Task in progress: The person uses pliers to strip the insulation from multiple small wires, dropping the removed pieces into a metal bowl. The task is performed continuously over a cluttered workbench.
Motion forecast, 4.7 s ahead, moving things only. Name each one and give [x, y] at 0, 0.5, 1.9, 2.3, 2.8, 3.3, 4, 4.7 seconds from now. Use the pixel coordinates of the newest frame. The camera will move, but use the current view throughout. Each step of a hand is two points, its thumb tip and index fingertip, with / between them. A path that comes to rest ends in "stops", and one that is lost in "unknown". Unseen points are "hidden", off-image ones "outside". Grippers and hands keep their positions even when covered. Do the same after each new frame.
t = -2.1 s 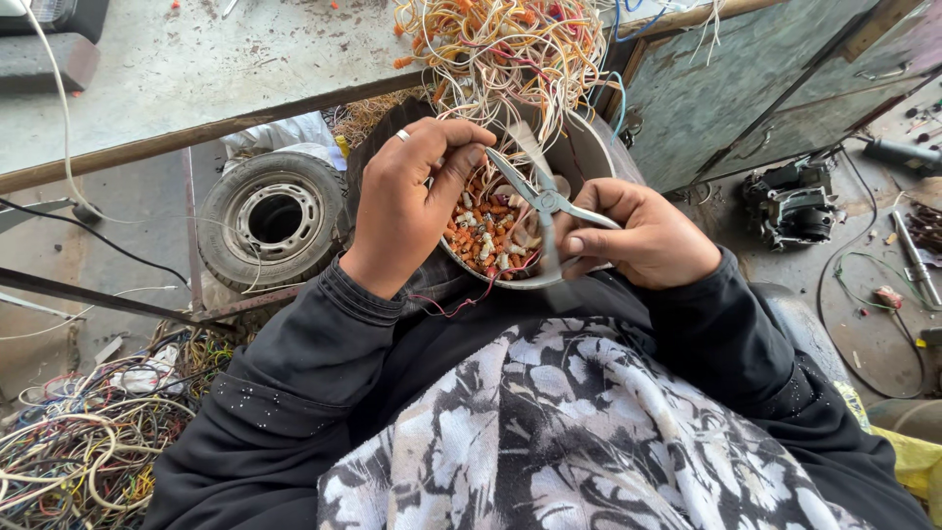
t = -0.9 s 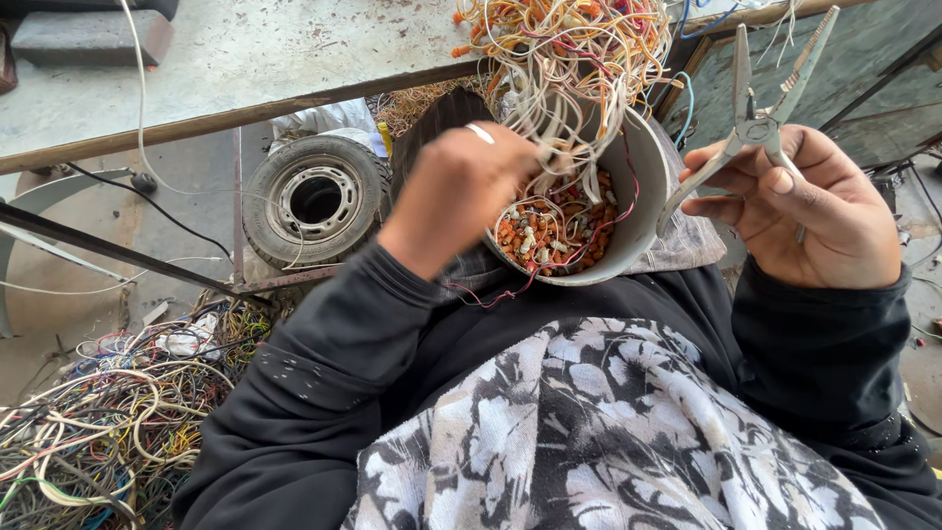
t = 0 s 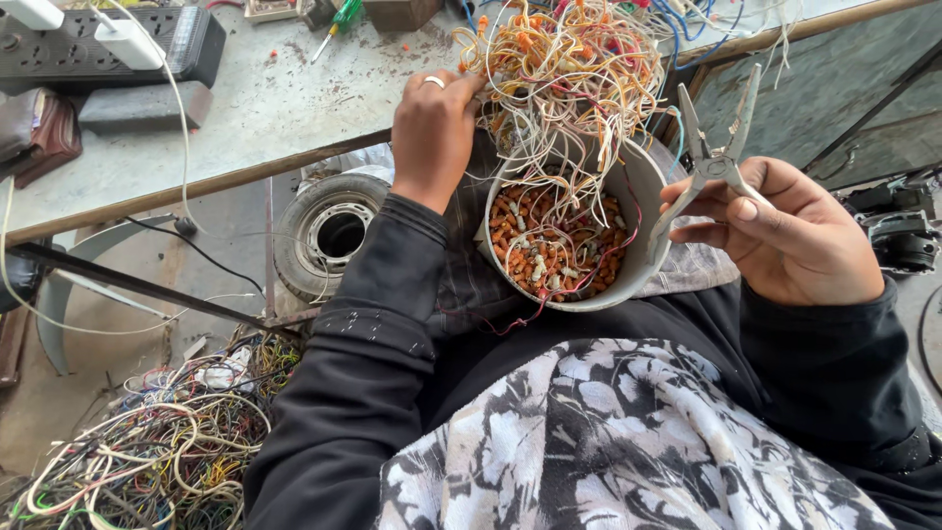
metal needle-nose pliers: [717, 169] [593, 206] [533, 192] [533, 191] [544, 201] [567, 186] [575, 202] [567, 215]
tangled wire bundle with orange caps: [567, 81] [573, 79] [549, 90] [546, 88] [548, 93] [546, 90] [566, 78] [582, 67]
left hand: [473, 98]/[480, 75] [537, 154]/[533, 130] [512, 193]/[507, 182] [512, 196]/[506, 188] [517, 206]/[516, 194] [509, 186]/[501, 177] [477, 82]/[470, 62] [561, 152]/[566, 136]
right hand: [742, 196]/[729, 195] [623, 245]/[607, 237] [566, 209]/[537, 200] [568, 213]/[538, 200] [566, 219]/[537, 223] [564, 217]/[563, 221] [594, 232]/[582, 227] [592, 251]/[563, 223]

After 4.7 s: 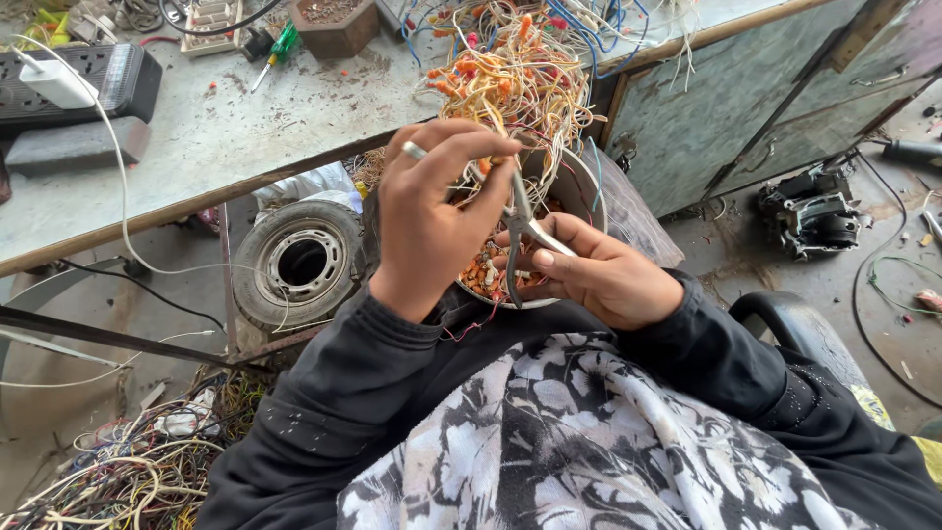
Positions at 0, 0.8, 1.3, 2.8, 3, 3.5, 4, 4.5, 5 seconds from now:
metal needle-nose pliers: [520, 221] [512, 218] [519, 215] [515, 216] [510, 219] [516, 212] [536, 202] [529, 205] [513, 218]
tangled wire bundle with orange caps: [515, 81] [507, 102] [512, 107] [507, 105] [509, 105] [502, 107] [503, 108] [514, 98] [517, 98]
left hand: [505, 161]/[506, 146] [494, 230]/[496, 213] [491, 225]/[492, 205] [494, 223]/[483, 215] [489, 221]/[474, 213] [498, 227]/[486, 219] [505, 239]/[488, 222] [462, 163]/[448, 159] [470, 162]/[458, 158]
right hand: [546, 254]/[518, 229] [528, 256]/[516, 248] [525, 245]/[521, 242] [516, 252]/[536, 228] [513, 256]/[533, 230] [525, 244]/[530, 233] [539, 232]/[541, 223] [531, 239]/[530, 232] [520, 250]/[519, 242]

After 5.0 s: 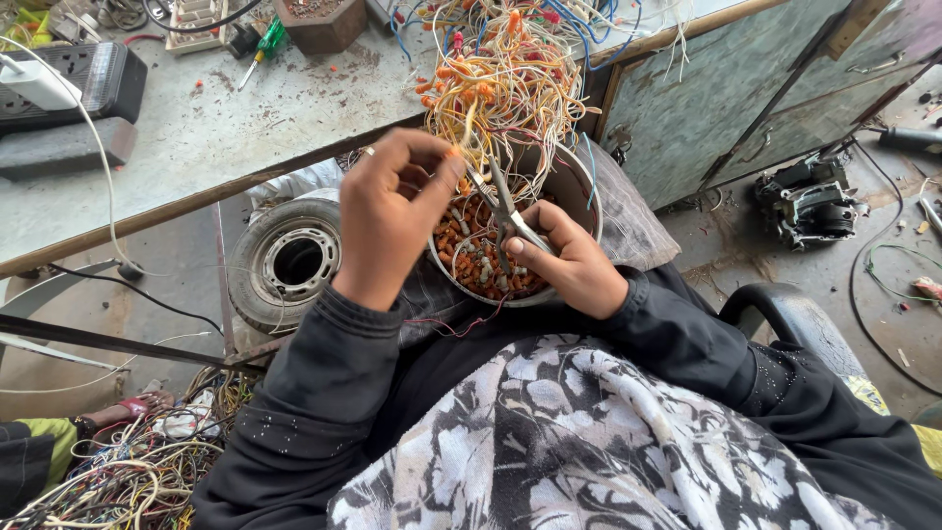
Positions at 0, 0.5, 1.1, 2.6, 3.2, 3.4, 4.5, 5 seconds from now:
metal needle-nose pliers: [505, 213] [509, 210] [509, 209] [535, 187] [514, 207] [514, 208] [508, 212] [508, 213]
left hand: [458, 158]/[446, 154] [497, 211]/[492, 201] [488, 212]/[485, 200] [478, 205]/[474, 193] [473, 196]/[457, 190] [476, 200]/[453, 185] [473, 193]/[447, 191] [471, 194]/[452, 183]
right hand: [513, 245]/[512, 237] [514, 243]/[514, 232] [516, 241]/[505, 218] [531, 218]/[528, 218] [524, 229]/[525, 225] [526, 228]/[523, 226] [521, 237]/[515, 234] [520, 237]/[515, 235]

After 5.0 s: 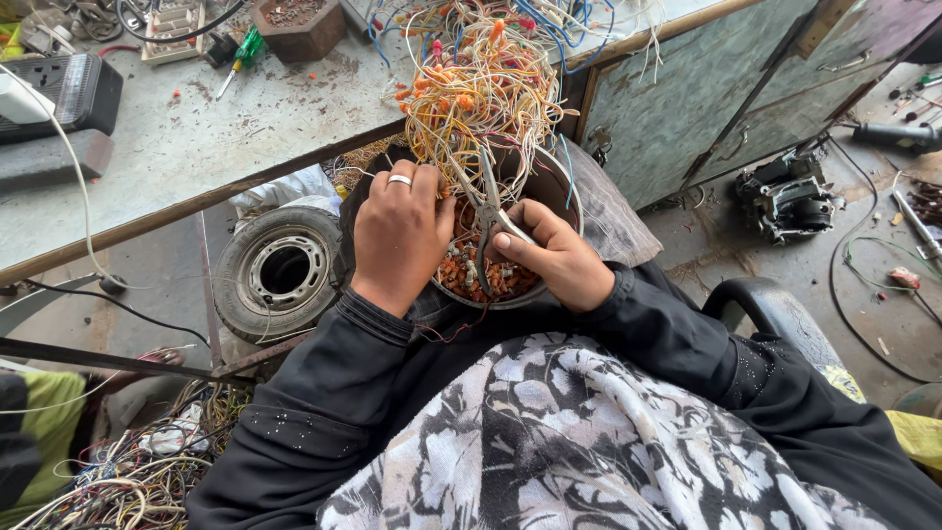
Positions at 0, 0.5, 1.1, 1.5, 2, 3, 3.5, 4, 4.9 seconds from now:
metal needle-nose pliers: [490, 215] [487, 219] [487, 218] [485, 219] [485, 223] [488, 221] [490, 214] [501, 212] [512, 195]
left hand: [453, 197]/[432, 186] [431, 190]/[423, 179] [435, 184]/[425, 169] [438, 184]/[438, 156] [431, 182]/[434, 156] [447, 191]/[444, 169] [471, 210]/[468, 199] [482, 219]/[479, 205] [448, 197]/[448, 187]
right hand: [503, 238]/[498, 236] [499, 241]/[493, 237] [498, 241]/[494, 239] [497, 243]/[491, 238] [496, 247]/[495, 243] [497, 246]/[490, 233] [503, 243]/[491, 230] [507, 234]/[502, 232] [520, 221]/[517, 219]

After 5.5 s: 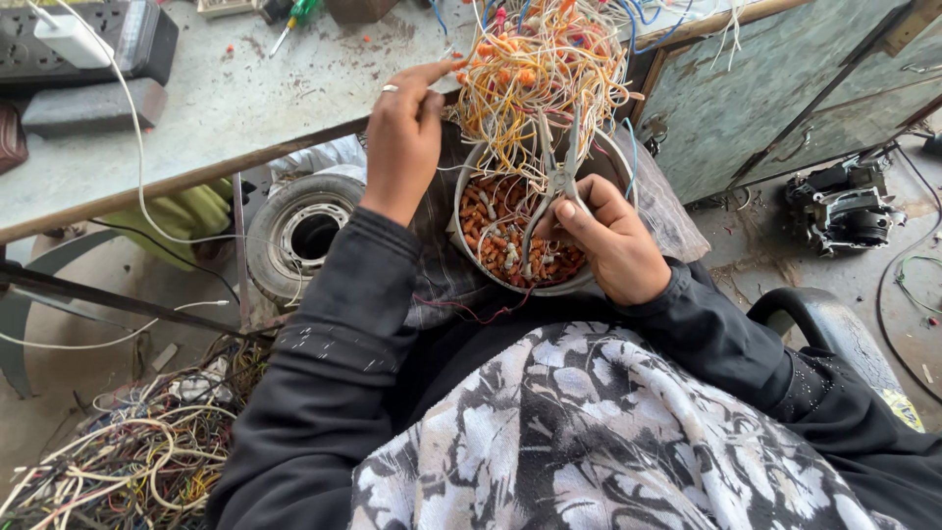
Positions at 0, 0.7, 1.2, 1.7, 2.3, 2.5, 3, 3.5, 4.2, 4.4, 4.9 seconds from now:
metal needle-nose pliers: [561, 183] [554, 189] [545, 193] [537, 195] [535, 193] [535, 192] [533, 193] [536, 187] [529, 189] [530, 189] [544, 190]
tangled wire bundle with orange caps: [540, 77] [546, 76] [549, 74] [544, 80] [537, 74] [537, 74] [519, 83] stops
left hand: [440, 93]/[450, 65] [486, 85]/[485, 68] [520, 153]/[517, 137] [514, 195]/[517, 176] [503, 192]/[500, 183] [507, 191]/[504, 179] [505, 200]/[501, 185] [501, 194]/[499, 179] [496, 195]/[497, 178] [498, 197]/[498, 179] [503, 200]/[504, 184]
right hand: [569, 205]/[561, 206] [562, 210]/[553, 214] [550, 220]/[544, 220] [539, 223]/[536, 214] [537, 224]/[552, 212] [532, 228]/[543, 212] [553, 233]/[536, 204] [534, 228]/[529, 205] [527, 230]/[526, 208] [531, 221]/[532, 195] [521, 236]/[535, 229]

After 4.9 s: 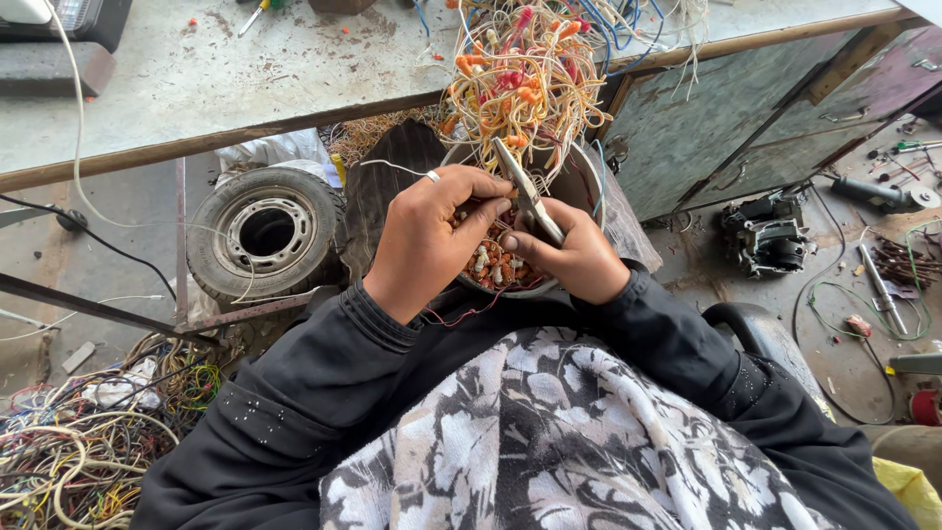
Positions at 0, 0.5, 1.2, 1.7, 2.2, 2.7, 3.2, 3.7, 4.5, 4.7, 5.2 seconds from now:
metal needle-nose pliers: [530, 197] [545, 186] [525, 204] [516, 216] [510, 221] [524, 210] [530, 212] [533, 219] [522, 213] [528, 211] [543, 189]
tangled wire bundle with orange caps: [523, 82] [526, 87] [543, 79] [550, 81] [546, 84] [543, 86] [542, 88] [546, 89] [542, 89] stops
left hand: [498, 203]/[501, 186] [490, 207]/[488, 196] [497, 146]/[507, 116] [498, 136]/[492, 119] [490, 171]/[485, 159] [515, 207]/[512, 193] [515, 212]/[517, 194] [525, 222]/[525, 205] [511, 201]/[491, 213] [522, 209]/[507, 210] [524, 221]/[511, 223]
right hand: [506, 240]/[518, 235] [543, 208]/[541, 211] [531, 227]/[520, 221] [520, 236]/[513, 232] [511, 242]/[515, 241] [520, 232]/[510, 202] [515, 245]/[520, 202] [510, 252]/[509, 247] [509, 241]/[509, 238] [517, 236]/[511, 229] [535, 215]/[525, 227]

